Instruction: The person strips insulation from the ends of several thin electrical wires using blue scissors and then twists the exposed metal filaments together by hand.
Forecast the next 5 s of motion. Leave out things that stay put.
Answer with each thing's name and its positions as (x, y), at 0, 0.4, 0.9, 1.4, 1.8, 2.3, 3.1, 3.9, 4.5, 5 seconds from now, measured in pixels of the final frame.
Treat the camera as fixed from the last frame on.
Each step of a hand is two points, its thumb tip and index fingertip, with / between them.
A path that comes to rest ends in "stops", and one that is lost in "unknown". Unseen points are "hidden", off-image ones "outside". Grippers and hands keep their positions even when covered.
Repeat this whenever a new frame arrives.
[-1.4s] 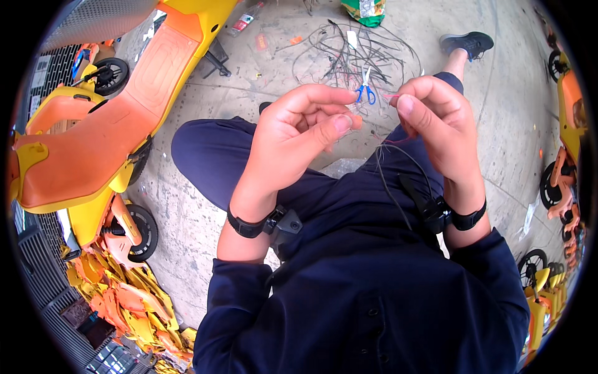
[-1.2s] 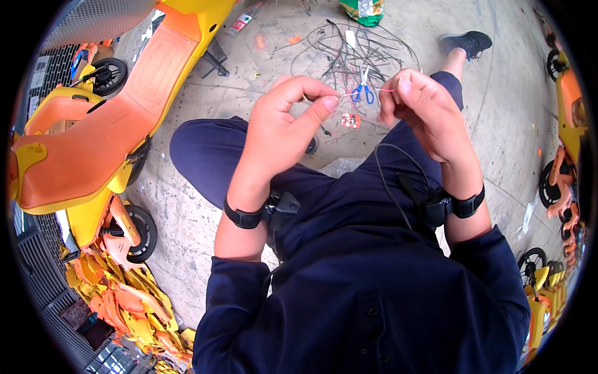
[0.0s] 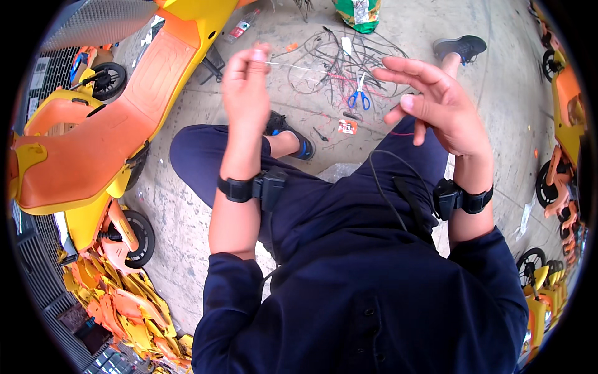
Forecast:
thin red wire: (341, 77) (363, 85) (353, 96) (302, 12) (217, 17) (300, 50) (351, 16) (376, 34) (371, 30) (375, 34)
left hand: (260, 51)/(268, 51) (243, 53)/(246, 46) (350, 111)/(353, 115) (304, 17)/(320, 25) (203, 28)/(232, 20) (289, 56)/(298, 59) (326, 18)/(332, 16) (365, 43)/(366, 26) (359, 30)/(356, 24) (363, 34)/(358, 29)
right hand: (409, 99)/(389, 63) (397, 106)/(390, 107) (364, 95)/(355, 100) (375, 38)/(369, 45) (366, 110)/(367, 113) (322, 37)/(319, 37) (381, 23)/(370, 33) (389, 30)/(378, 46) (385, 41)/(373, 40) (388, 39)/(378, 42)

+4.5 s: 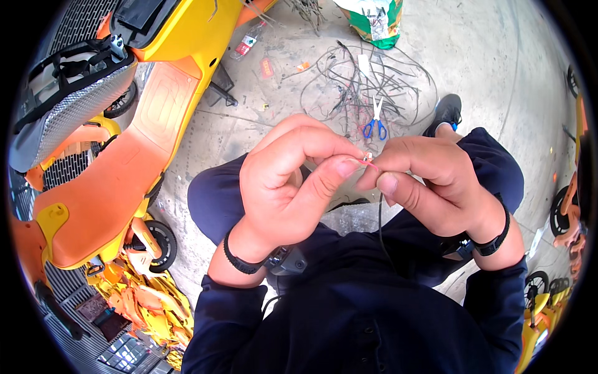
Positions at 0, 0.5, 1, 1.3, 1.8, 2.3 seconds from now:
left hand: (353, 165)/(352, 155) (360, 167)/(356, 156) (359, 166)/(358, 155) (358, 166)/(357, 155) (359, 165)/(359, 154) (362, 175)/(357, 169)
right hand: (385, 183)/(370, 182) (391, 175)/(377, 176) (394, 176)/(378, 186) (394, 180)/(378, 187) (394, 176)/(382, 184) (390, 172)/(382, 170)

